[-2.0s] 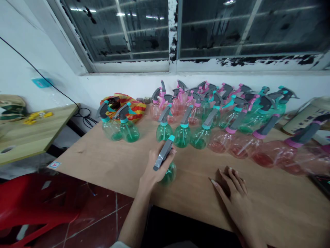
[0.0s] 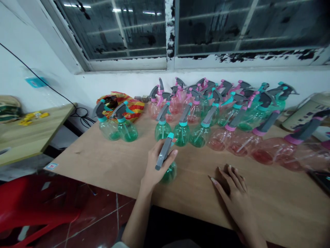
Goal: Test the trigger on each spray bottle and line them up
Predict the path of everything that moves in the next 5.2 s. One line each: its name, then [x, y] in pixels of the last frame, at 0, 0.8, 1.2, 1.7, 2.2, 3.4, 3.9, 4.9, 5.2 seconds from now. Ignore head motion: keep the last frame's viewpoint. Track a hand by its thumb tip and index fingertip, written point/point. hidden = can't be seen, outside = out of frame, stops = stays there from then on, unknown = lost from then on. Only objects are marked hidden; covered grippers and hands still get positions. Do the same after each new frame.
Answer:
left hand: [176, 149]/[176, 142] [175, 151]/[175, 141] [175, 148]/[175, 149] [175, 151]/[176, 141] [176, 151]/[176, 141] [178, 151]/[175, 140] [179, 154]/[175, 141] [183, 154]/[175, 138] [182, 157]/[170, 134]

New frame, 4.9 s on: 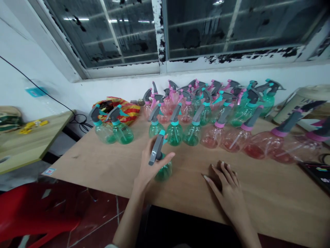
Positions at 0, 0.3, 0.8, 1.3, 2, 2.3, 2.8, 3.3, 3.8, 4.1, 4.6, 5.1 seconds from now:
green spray bottle with grey trigger head: [161, 163] [161, 162] [157, 163] [137, 142] [138, 130] stops
green spray bottle with grey trigger head: [156, 127] [156, 127] [156, 127] [156, 127] [156, 127] [156, 127] [155, 131] [150, 143] [151, 179] [156, 180] [161, 169] [163, 169]
left hand: [173, 152]/[165, 137] [172, 155]/[161, 134] [160, 160]/[155, 153] [138, 139]/[135, 136] [138, 126]/[135, 123] [136, 127]/[129, 116] [125, 156]/[122, 147] [131, 161]/[129, 150] [158, 168]/[158, 150] [162, 167]/[167, 151] [165, 158]/[170, 143] [166, 156]/[169, 154]
right hand: [208, 181]/[213, 167] [208, 181]/[213, 167] [208, 182]/[213, 167] [208, 184]/[214, 168] [179, 159]/[181, 150] [156, 140]/[161, 131] [150, 131]/[161, 120] [145, 145]/[155, 137] [141, 191]/[154, 170] [170, 193]/[176, 168] [212, 186]/[218, 168] [213, 187]/[217, 169]

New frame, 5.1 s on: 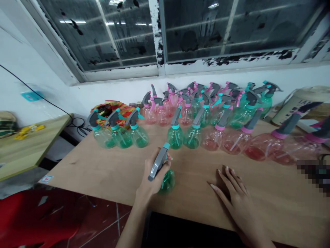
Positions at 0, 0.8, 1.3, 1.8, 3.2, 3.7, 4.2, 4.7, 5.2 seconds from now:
left hand: [168, 161]/[170, 159] [167, 164]/[170, 147] [168, 164]/[171, 148] [169, 163]/[172, 156] [171, 161]/[173, 152] unknown
right hand: [215, 191]/[218, 172] [215, 190]/[219, 172] [208, 190]/[213, 171] stops

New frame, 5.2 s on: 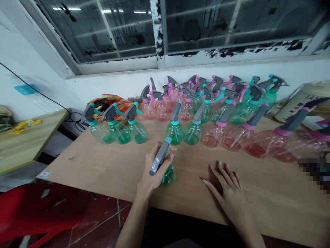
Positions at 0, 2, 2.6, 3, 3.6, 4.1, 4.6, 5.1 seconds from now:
green spray bottle with grey trigger head: [165, 169] hidden [166, 168] [165, 168] [156, 144] [155, 131] [154, 128] [154, 128]
right hand: [207, 186]/[212, 167] [207, 186]/[212, 167] [207, 186]/[212, 167] [207, 186]/[212, 167] [208, 186]/[212, 167] [200, 167]/[199, 159] [172, 137]/[183, 125] [168, 135]/[178, 129]

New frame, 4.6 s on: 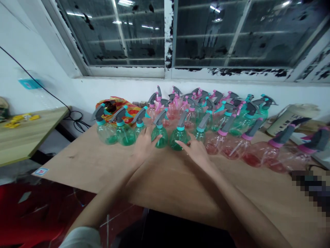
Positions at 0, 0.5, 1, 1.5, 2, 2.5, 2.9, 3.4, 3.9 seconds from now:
green spray bottle with grey trigger head: [179, 135] [178, 138] [173, 171] [176, 180] [171, 172] [171, 171] [172, 168] stops
left hand: [160, 135]/[154, 126] [157, 160]/[157, 151] [185, 165]/[176, 144] [187, 168]/[188, 154] [174, 162]/[181, 154] [176, 161]/[183, 148] [178, 157]/[183, 154] [178, 158]/[183, 149] [179, 157]/[184, 149]
right hand: [178, 141]/[187, 131] [174, 139]/[182, 135] [168, 181]/[178, 167] [167, 193]/[181, 176] [215, 187]/[221, 172] [221, 189]/[225, 173] [222, 190]/[224, 174] [221, 190]/[224, 174] [202, 190]/[206, 172]

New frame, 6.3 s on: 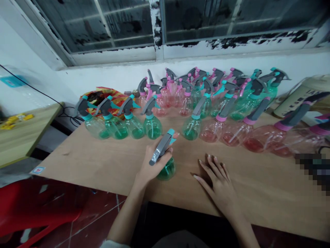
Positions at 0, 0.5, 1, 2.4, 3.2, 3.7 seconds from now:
green spray bottle with grey trigger head: [164, 161] [164, 162] [165, 161] [167, 159] [167, 160] [170, 141]
left hand: [171, 149]/[175, 143] [171, 150]/[177, 142] [169, 149]/[175, 141] [178, 147]/[177, 133] [176, 162]/[169, 139] [175, 140]/[169, 134]

